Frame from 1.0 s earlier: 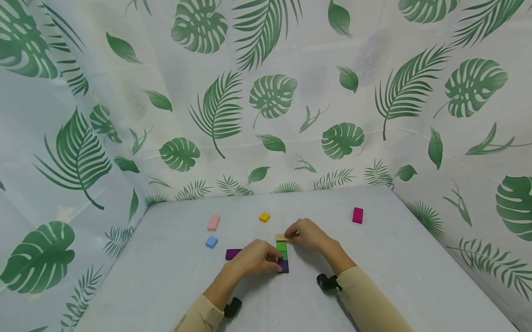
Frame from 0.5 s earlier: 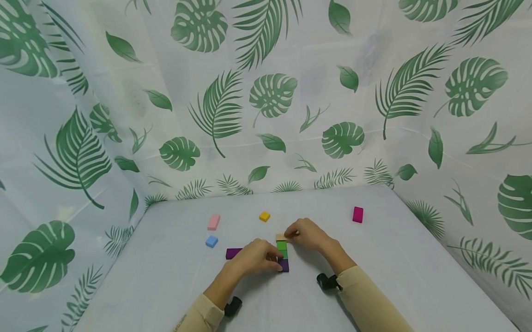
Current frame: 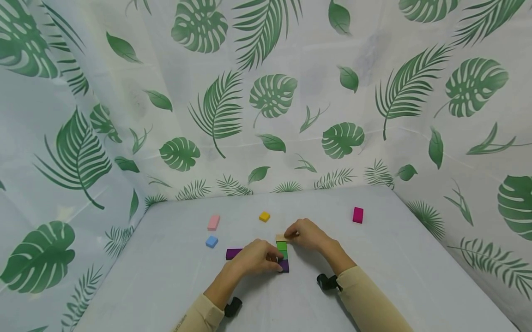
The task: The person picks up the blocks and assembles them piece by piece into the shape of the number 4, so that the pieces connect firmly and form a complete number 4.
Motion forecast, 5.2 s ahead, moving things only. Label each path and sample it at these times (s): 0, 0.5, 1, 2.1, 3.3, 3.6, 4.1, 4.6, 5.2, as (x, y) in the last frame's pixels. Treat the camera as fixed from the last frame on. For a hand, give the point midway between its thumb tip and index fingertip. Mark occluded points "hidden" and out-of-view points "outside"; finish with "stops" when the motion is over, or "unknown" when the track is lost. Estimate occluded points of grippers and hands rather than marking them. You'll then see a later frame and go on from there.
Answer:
left hand: (292, 264) (292, 264) (292, 264) (291, 264) (258, 233) (254, 239) (249, 250) stops

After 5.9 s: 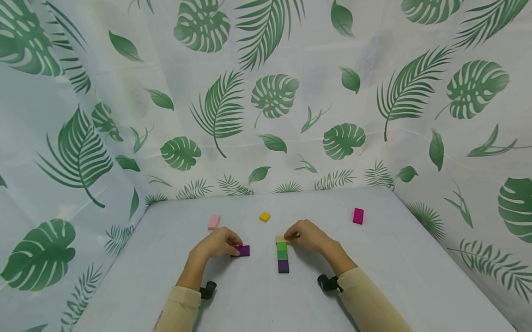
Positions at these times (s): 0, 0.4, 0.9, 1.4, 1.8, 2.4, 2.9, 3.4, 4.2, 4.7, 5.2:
long purple block: (241, 251) (245, 248) (252, 244) (257, 241) (260, 241) (265, 240) stops
left hand: (250, 250) (254, 247) (261, 243) (265, 239) (268, 238) (274, 238) stops

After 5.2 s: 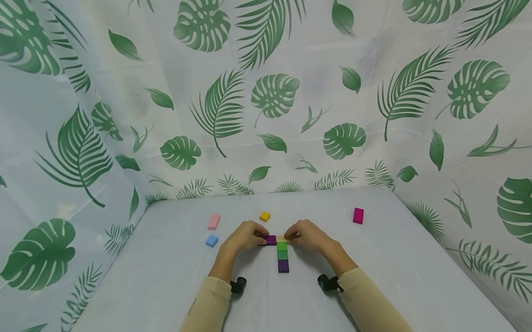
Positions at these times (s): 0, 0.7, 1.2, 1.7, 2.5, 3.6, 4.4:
left hand: (276, 238) (277, 236) (263, 227) (253, 225) (239, 228) (227, 235) (224, 238)

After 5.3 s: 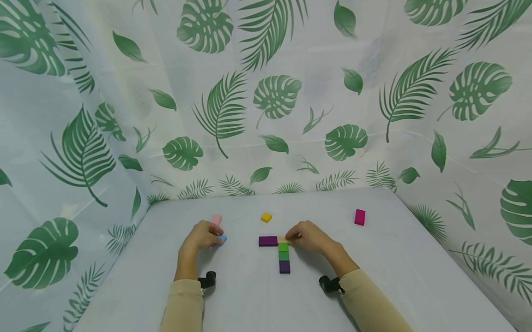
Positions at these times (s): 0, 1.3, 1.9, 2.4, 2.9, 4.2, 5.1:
small light blue block: (221, 239) (238, 237) (241, 237) (244, 237) (249, 237) (253, 236) (255, 236)
left hand: (231, 236) (248, 235) (252, 235) (255, 235) (259, 235) (264, 234) (266, 234)

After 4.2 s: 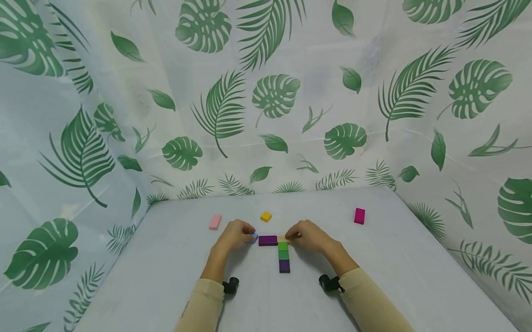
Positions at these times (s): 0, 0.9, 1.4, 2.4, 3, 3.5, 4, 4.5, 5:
left hand: (264, 234) (265, 234) (265, 234) (256, 221) (239, 214) (232, 219) stops

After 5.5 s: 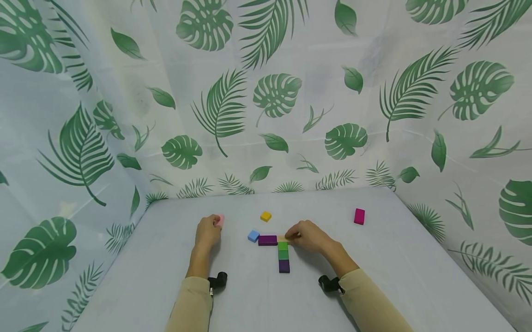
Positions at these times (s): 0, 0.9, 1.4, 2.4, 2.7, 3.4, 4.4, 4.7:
light pink block: (220, 221) (227, 222) (228, 222) (239, 224) (241, 224) (246, 223) (252, 222) (252, 222)
left hand: (229, 221) (235, 222) (237, 223) (247, 225) (249, 225) (254, 223) (260, 223) (260, 223)

